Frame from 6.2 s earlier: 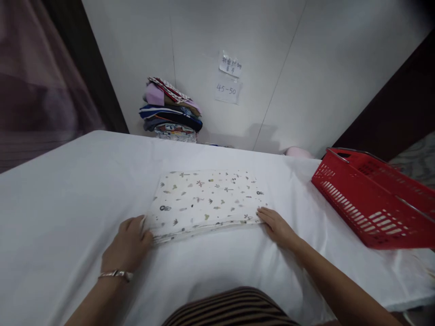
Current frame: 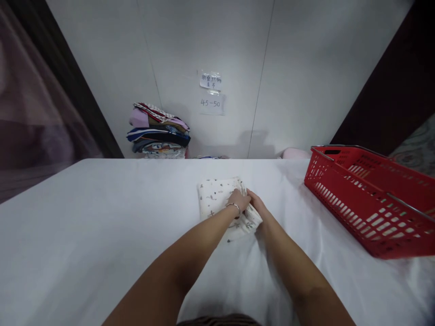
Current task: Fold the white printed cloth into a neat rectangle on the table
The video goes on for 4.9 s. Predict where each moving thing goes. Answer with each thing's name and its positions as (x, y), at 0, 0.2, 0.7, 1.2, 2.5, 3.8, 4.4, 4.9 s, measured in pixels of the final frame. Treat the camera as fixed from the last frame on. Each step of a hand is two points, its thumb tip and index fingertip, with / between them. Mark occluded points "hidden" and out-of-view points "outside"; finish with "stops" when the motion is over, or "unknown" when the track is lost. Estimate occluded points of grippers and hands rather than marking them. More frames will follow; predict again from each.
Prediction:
white printed cloth: (224, 206) (226, 207) (228, 208) (228, 210) (196, 207) (191, 213) stops
left hand: (249, 197)/(241, 194) (249, 201)/(242, 195) (214, 200)/(209, 193) (210, 202)/(201, 197) (174, 199)/(172, 193) (220, 226)/(220, 223) (226, 219)/(225, 222) (227, 226)/(227, 227)
right hand: (246, 189)/(234, 197) (242, 190)/(236, 197) (239, 187)/(240, 184) (244, 199)/(247, 193) (234, 188)/(234, 187) (232, 217)/(237, 225) (232, 220)/(236, 224) (233, 221)/(236, 226)

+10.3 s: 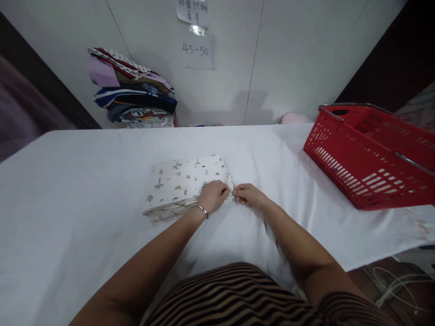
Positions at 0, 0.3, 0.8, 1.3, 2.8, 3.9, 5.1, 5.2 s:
left hand: (227, 190)/(227, 193) (229, 191)/(228, 193) (228, 195)/(229, 195) (223, 199)/(229, 197) (184, 207)/(196, 204) (149, 219)/(151, 210) (147, 218)/(149, 208) (146, 217)/(150, 206)

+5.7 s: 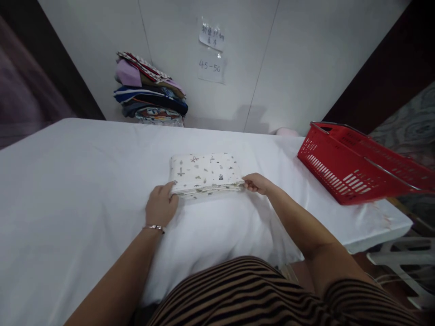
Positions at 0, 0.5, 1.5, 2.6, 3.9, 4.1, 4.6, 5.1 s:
left hand: (173, 194)/(173, 182) (238, 188)/(241, 190) (243, 185)/(241, 178) (243, 180)/(241, 180) (241, 181)/(241, 181) (242, 182)/(241, 182) (246, 187)/(244, 183) (233, 187)/(238, 181)

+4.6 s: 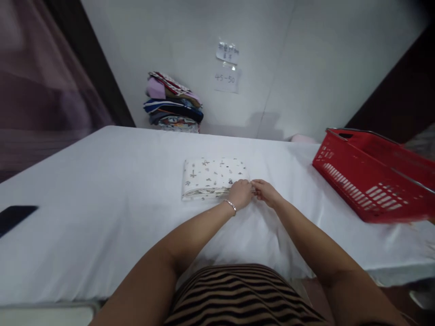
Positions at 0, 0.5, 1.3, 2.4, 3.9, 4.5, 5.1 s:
left hand: (251, 192)/(251, 189) (238, 192)/(244, 185) (187, 193)/(186, 191) (187, 194)/(183, 194) (201, 181)/(196, 188) (212, 191)/(215, 182) (212, 191)/(214, 181)
right hand: (251, 182)/(251, 183) (251, 186)/(251, 183) (251, 187)/(250, 182) (250, 185)/(247, 185) (249, 188)/(244, 187) (245, 186)/(239, 181) (217, 188)/(219, 177)

